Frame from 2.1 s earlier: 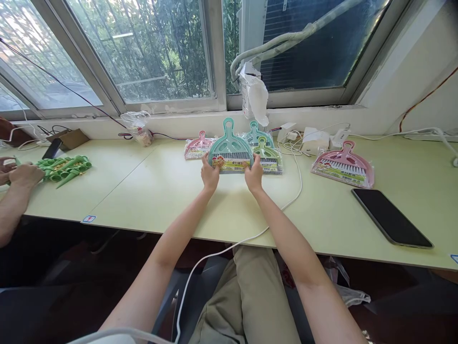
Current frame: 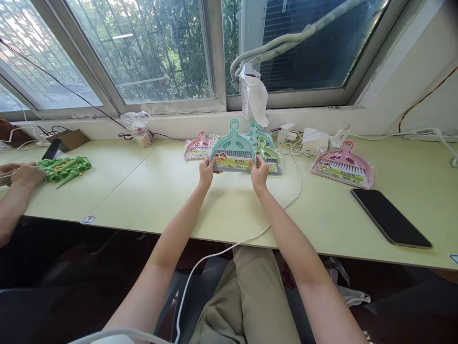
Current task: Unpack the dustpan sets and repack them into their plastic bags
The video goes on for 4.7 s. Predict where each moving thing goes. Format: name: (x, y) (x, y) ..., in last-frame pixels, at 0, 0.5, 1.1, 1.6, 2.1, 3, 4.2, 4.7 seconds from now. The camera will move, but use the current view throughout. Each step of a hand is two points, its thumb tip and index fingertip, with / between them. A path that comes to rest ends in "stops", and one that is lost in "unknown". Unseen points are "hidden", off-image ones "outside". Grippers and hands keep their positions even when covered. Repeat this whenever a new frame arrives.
teal dustpan set in plastic bag: (234, 153) (233, 153) (234, 153) (231, 153) (231, 154) (259, 157) (343, 164) (341, 163)
left hand: (217, 156)/(217, 160) (214, 163)/(213, 163) (226, 163)/(216, 160) (218, 160)/(213, 162) (216, 158)/(213, 164) (238, 168)/(237, 176) (231, 167)/(233, 175) (232, 167)/(234, 177)
right hand: (251, 160)/(252, 154) (236, 164)/(251, 154) (239, 163)/(253, 153) (240, 163)/(245, 153) (242, 162)/(243, 154) (278, 161)/(279, 159) (367, 169)/(375, 166) (337, 180)/(336, 173)

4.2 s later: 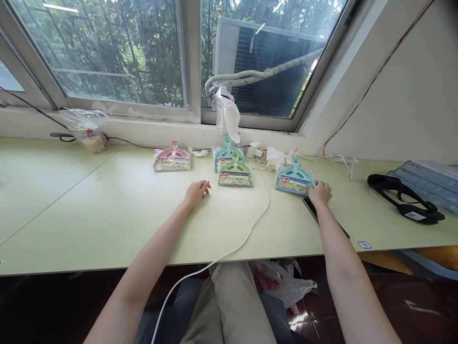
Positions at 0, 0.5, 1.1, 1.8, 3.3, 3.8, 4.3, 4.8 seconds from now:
left hand: (209, 181)/(210, 190) (210, 182)/(211, 191) (210, 184)/(211, 193) (234, 190)/(233, 195) (285, 192)/(287, 185) (289, 192)/(291, 185) (291, 194)/(297, 186) (290, 193)/(293, 184)
right hand: (311, 184)/(315, 181) (294, 193)/(292, 187) (290, 185)/(289, 186) (289, 184)/(288, 183) (306, 192)/(301, 187) (306, 192)/(304, 188) (303, 191)/(299, 186) (305, 193)/(305, 187)

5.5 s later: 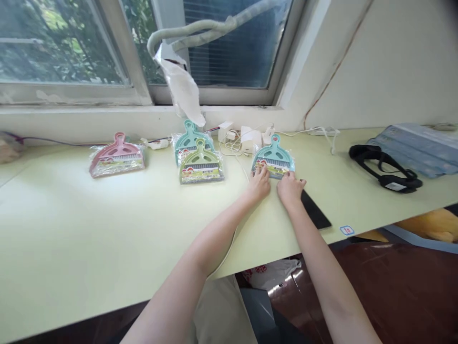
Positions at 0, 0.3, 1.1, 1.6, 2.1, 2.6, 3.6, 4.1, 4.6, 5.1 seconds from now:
pink dustpan: (118, 158) (118, 158) (118, 158) (118, 158) (127, 160) (129, 160) (137, 156) (137, 167) (149, 172) (150, 172)
pink brush with white bristles: (119, 155) (119, 155) (119, 155) (119, 155) (127, 158) (129, 158) (137, 153) (137, 164) (149, 169) (150, 169)
colorful paper label card: (119, 164) (119, 164) (119, 164) (119, 164) (130, 165) (134, 164) (145, 160) (146, 172) (154, 185) (155, 181)
clear plastic bag: (117, 160) (117, 160) (117, 160) (117, 160) (128, 161) (130, 161) (137, 155) (136, 167) (148, 174) (149, 174)
left hand: (267, 184)/(270, 174) (269, 183)/(271, 173) (256, 179)/(262, 179) (108, 180)/(99, 173) (107, 177)/(101, 174) (112, 177)/(114, 184) (125, 188)/(129, 173) (132, 187)/(132, 179) (129, 180)/(139, 171) (125, 177)/(134, 169)
right hand: (286, 180)/(286, 176) (274, 180)/(271, 173) (274, 181)/(270, 178) (267, 197)/(263, 202) (266, 200)/(262, 205) (265, 200)/(261, 205) (255, 215)/(253, 222) (144, 322)/(112, 325) (154, 199)/(145, 190) (156, 199)/(155, 200)

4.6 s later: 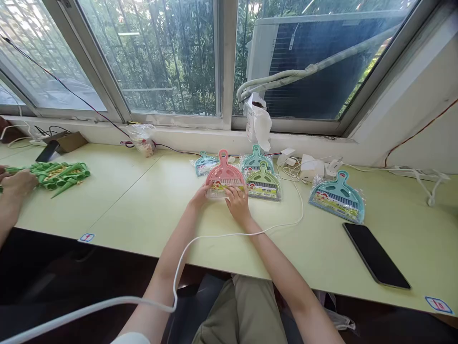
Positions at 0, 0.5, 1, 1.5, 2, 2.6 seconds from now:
pink dustpan: (225, 177) (225, 177) (226, 183) (223, 188) (231, 189) (230, 187)
pink brush with white bristles: (225, 175) (225, 175) (226, 181) (224, 186) (230, 187) (229, 184)
colorful paper label card: (226, 187) (227, 184) (232, 191) (230, 195) (237, 194) (236, 193)
clear plastic bag: (225, 179) (226, 178) (229, 184) (224, 185) (208, 184) (191, 177)
left hand: (214, 180)/(218, 174) (211, 178)/(215, 172) (216, 180)/(219, 175) (203, 176)/(210, 174) (181, 172)/(191, 171) (188, 173)/(179, 167)
right hand: (227, 198)/(223, 189) (228, 197)/(225, 198) (238, 191)/(241, 189) (236, 192)/(239, 188) (243, 190)/(245, 188) (243, 190)/(244, 187)

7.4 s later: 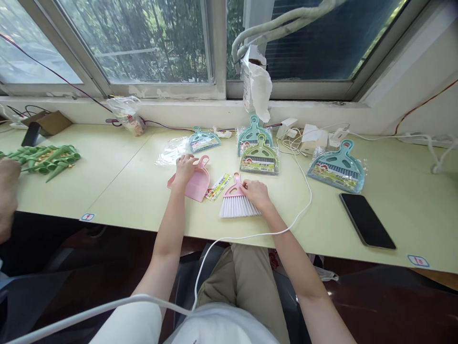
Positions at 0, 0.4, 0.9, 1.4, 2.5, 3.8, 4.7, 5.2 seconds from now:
pink dustpan: (192, 182) (190, 179) (192, 180) (199, 180) (200, 180) (232, 190) (216, 165) (201, 151)
pink brush with white bristles: (238, 199) (238, 199) (240, 197) (243, 197) (243, 199) (232, 190) (216, 165) (201, 151)
colorful paper label card: (218, 186) (218, 186) (218, 186) (218, 186) (218, 186) (218, 186) (218, 186) (217, 200)
left hand: (196, 164)/(200, 161) (219, 196)/(221, 186) (202, 177)/(200, 164) (208, 176)/(205, 165) (193, 169)/(195, 167) (228, 181)/(230, 176) (208, 167)/(212, 160) (196, 152)/(197, 151)
right hand: (241, 186)/(244, 189) (241, 186)/(243, 188) (243, 186)/(245, 188) (246, 187)/(246, 187) (247, 187)/(248, 187) (236, 179)/(236, 171) (247, 170)/(236, 169) (220, 198)/(216, 192)

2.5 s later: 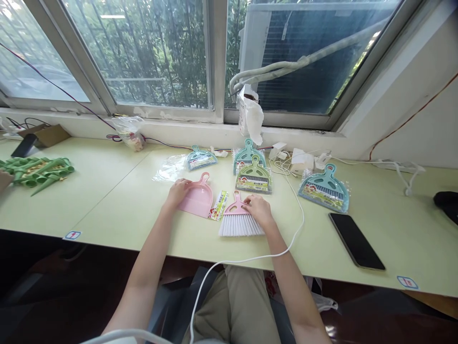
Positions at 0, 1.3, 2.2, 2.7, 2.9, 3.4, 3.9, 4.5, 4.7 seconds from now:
pink dustpan: (197, 197) (229, 207) (214, 182) (200, 169) (200, 169) (210, 172) (214, 173) stops
pink brush with white bristles: (240, 217) (229, 208) (214, 182) (200, 169) (200, 168) (210, 171) (214, 172) stops
colorful paper label card: (219, 205) (219, 205) (219, 205) (215, 217) (216, 211) (212, 187) (224, 186) stops
left hand: (191, 186)/(193, 184) (226, 198)/(228, 194) (206, 185)/(211, 178) (195, 170)/(196, 168) (192, 168)/(195, 167) (204, 173)/(206, 170) (214, 181)/(211, 171) (217, 186)/(210, 172) (216, 185)/(210, 172)
right hand: (244, 205)/(244, 205) (233, 197)/(233, 189) (244, 189)/(233, 187) (217, 216)/(213, 210) (218, 204)/(216, 201) (214, 185)/(214, 176) (217, 186)/(223, 176) stops

